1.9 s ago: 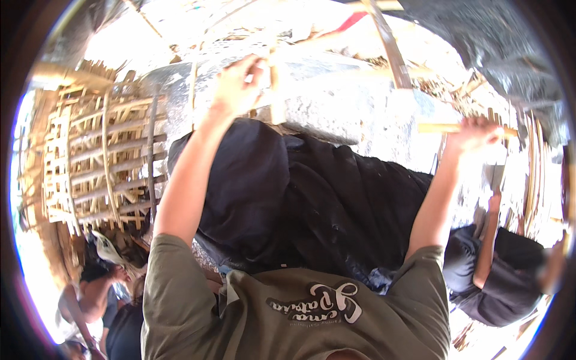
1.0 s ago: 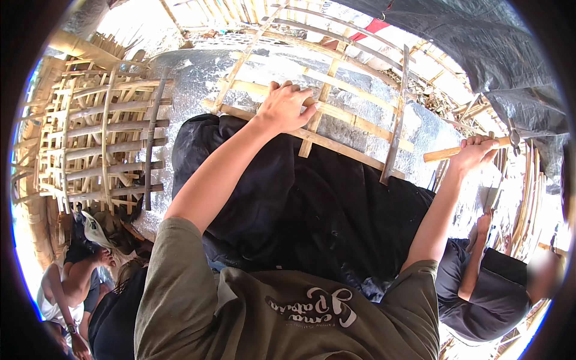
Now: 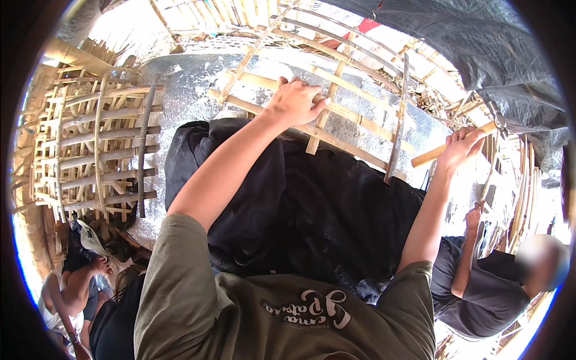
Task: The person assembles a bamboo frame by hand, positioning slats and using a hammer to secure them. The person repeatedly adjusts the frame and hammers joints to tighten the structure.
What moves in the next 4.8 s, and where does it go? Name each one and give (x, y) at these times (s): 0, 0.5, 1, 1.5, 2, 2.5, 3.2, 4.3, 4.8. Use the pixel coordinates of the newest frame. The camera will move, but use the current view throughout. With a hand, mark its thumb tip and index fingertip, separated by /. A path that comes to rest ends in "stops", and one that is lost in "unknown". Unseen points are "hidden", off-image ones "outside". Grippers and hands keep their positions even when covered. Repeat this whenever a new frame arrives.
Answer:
bamboo lattice frame: (333, 81) (342, 73) (361, 83) (342, 90) (336, 92) (343, 92) (344, 92) (304, 81) (288, 58)
wooden-handled hammer: (464, 140) (468, 139) (445, 117) (385, 123) (377, 122) (372, 122) (372, 127) (390, 104) (373, 111)
left hand: (324, 102)/(316, 92) (332, 91)/(320, 81) (363, 108)/(346, 106) (355, 112)/(343, 112) (352, 115)/(343, 118) (325, 86)/(316, 83) (314, 77)/(300, 75) (275, 57)/(260, 69) (257, 53)/(248, 70)
right hand: (484, 131)/(468, 135) (484, 132)/(470, 131) (435, 111)/(438, 117) (375, 117)/(383, 117) (369, 119)/(376, 119) (365, 121)/(373, 120) (365, 123)/(373, 123) (383, 107)/(390, 108) (365, 112)/(373, 117)

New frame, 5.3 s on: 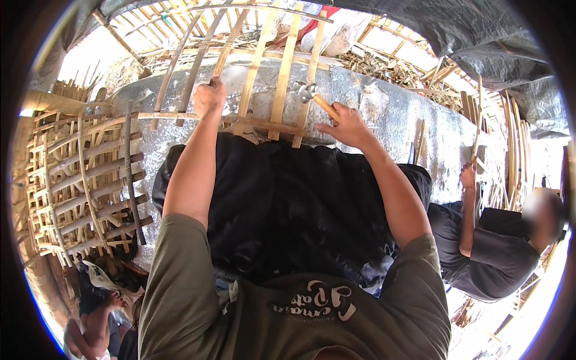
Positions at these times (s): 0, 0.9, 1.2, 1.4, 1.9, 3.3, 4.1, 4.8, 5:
bamboo lattice frame: (248, 67) (241, 75) (239, 75) (242, 68) (243, 70) (243, 70) (243, 77) (238, 79) (238, 81)
wooden-handled hammer: (330, 111) (323, 108) (322, 108) (325, 109) (325, 111) (327, 111) (343, 102) (339, 121) (357, 97)
left hand: (217, 74)/(212, 93) (210, 91)/(210, 109) (216, 93)/(207, 106) (248, 81)/(227, 77) (259, 67)/(253, 80) (290, 91)/(265, 77) (290, 102)/(269, 86) stops
right hand: (315, 127)/(332, 117) (305, 138)/(330, 110) (306, 136)/(331, 110) (305, 137)/(332, 111) (307, 139)/(334, 114) (304, 141)/(337, 113) (325, 113)/(343, 106) (342, 113)/(350, 125) (349, 102)/(354, 117)

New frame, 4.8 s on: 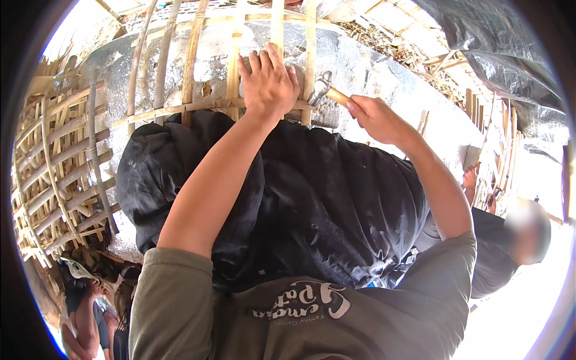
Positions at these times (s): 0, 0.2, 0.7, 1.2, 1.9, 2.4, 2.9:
bamboo lattice frame: (227, 38) (226, 40) (224, 44) (225, 49) (221, 55) (219, 54) (219, 59)
wooden-handled hammer: (347, 102) (373, 78) (356, 91) (345, 104) (373, 100) (362, 107) (347, 118)
right hand: (353, 94)/(358, 108) (363, 83)/(364, 100) (357, 87)/(359, 104) (353, 97)/(353, 105) (360, 103)/(358, 106) (357, 110)/(357, 105) (351, 123)/(354, 114)

